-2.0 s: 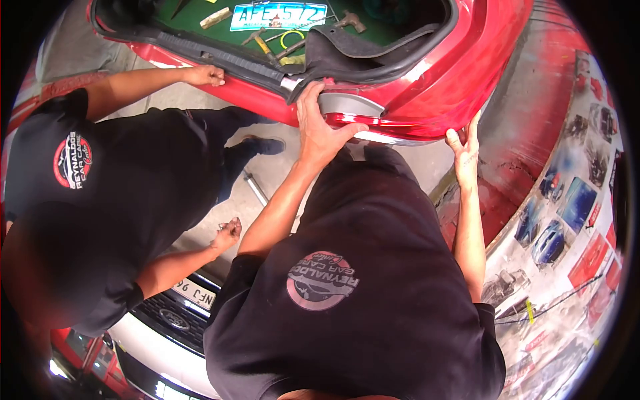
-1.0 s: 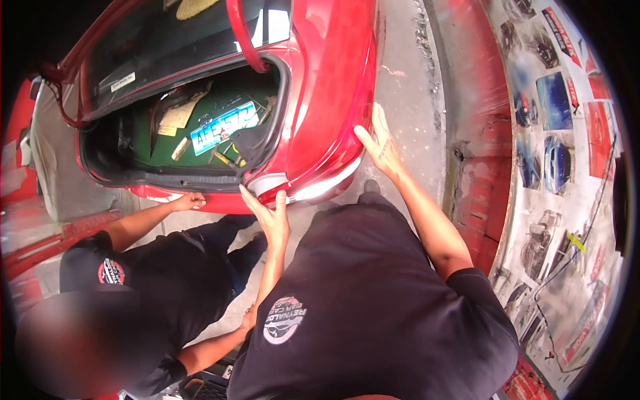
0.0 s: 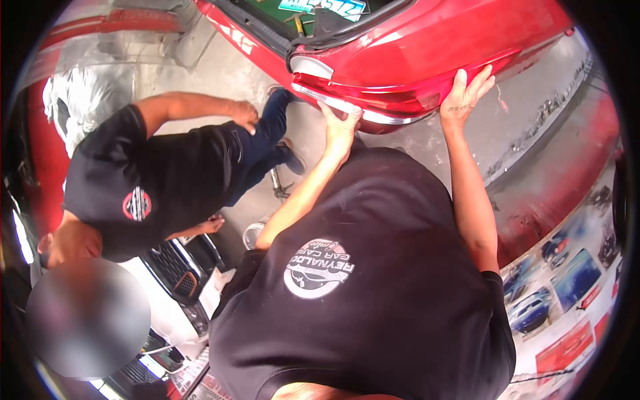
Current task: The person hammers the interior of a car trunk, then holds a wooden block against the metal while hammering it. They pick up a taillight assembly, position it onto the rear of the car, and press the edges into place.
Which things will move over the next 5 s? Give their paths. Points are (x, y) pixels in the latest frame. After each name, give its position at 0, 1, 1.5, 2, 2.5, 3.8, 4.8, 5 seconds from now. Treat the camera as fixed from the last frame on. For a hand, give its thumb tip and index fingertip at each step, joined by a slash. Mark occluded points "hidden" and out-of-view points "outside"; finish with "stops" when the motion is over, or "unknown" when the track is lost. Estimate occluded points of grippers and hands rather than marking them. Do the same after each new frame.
red taillight assembly: (395, 106) (393, 104) (386, 104) (362, 104) (358, 102) (346, 102) (395, 118) (393, 121)
left hand: (360, 106)/(330, 96) (357, 105)/(320, 99) (354, 101)/(324, 94) (292, 85)/(311, 87) (278, 86)/(299, 94) (289, 74)/(301, 74) (283, 67)/(281, 55) (284, 56)/(288, 55)
right hand: (460, 67)/(490, 66) (445, 87)/(476, 83) (442, 87)/(474, 82) (436, 79)/(450, 78) (445, 84)/(450, 81) (436, 77)/(444, 77) (449, 87)/(455, 83) (451, 89)/(459, 85)

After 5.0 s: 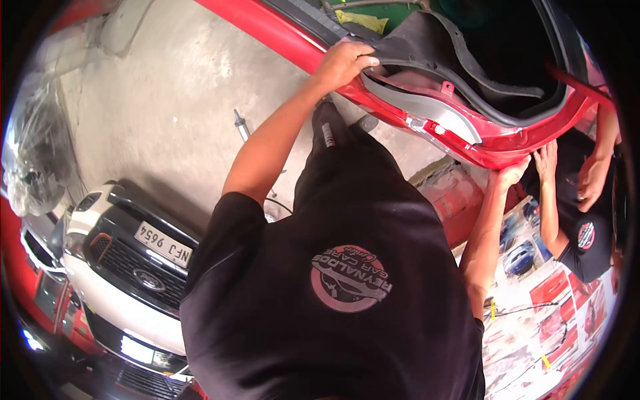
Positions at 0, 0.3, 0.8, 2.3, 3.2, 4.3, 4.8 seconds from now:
red taillight assembly: (465, 148) (457, 150) (460, 149) (459, 150) (446, 171) (456, 151) (439, 152)
left hand: (378, 62)/(374, 56) (385, 55)/(380, 46) (381, 71)/(387, 63) (394, 74)/(395, 70) (443, 63)/(451, 56) (476, 102)/(489, 97) (493, 130)/(483, 116)

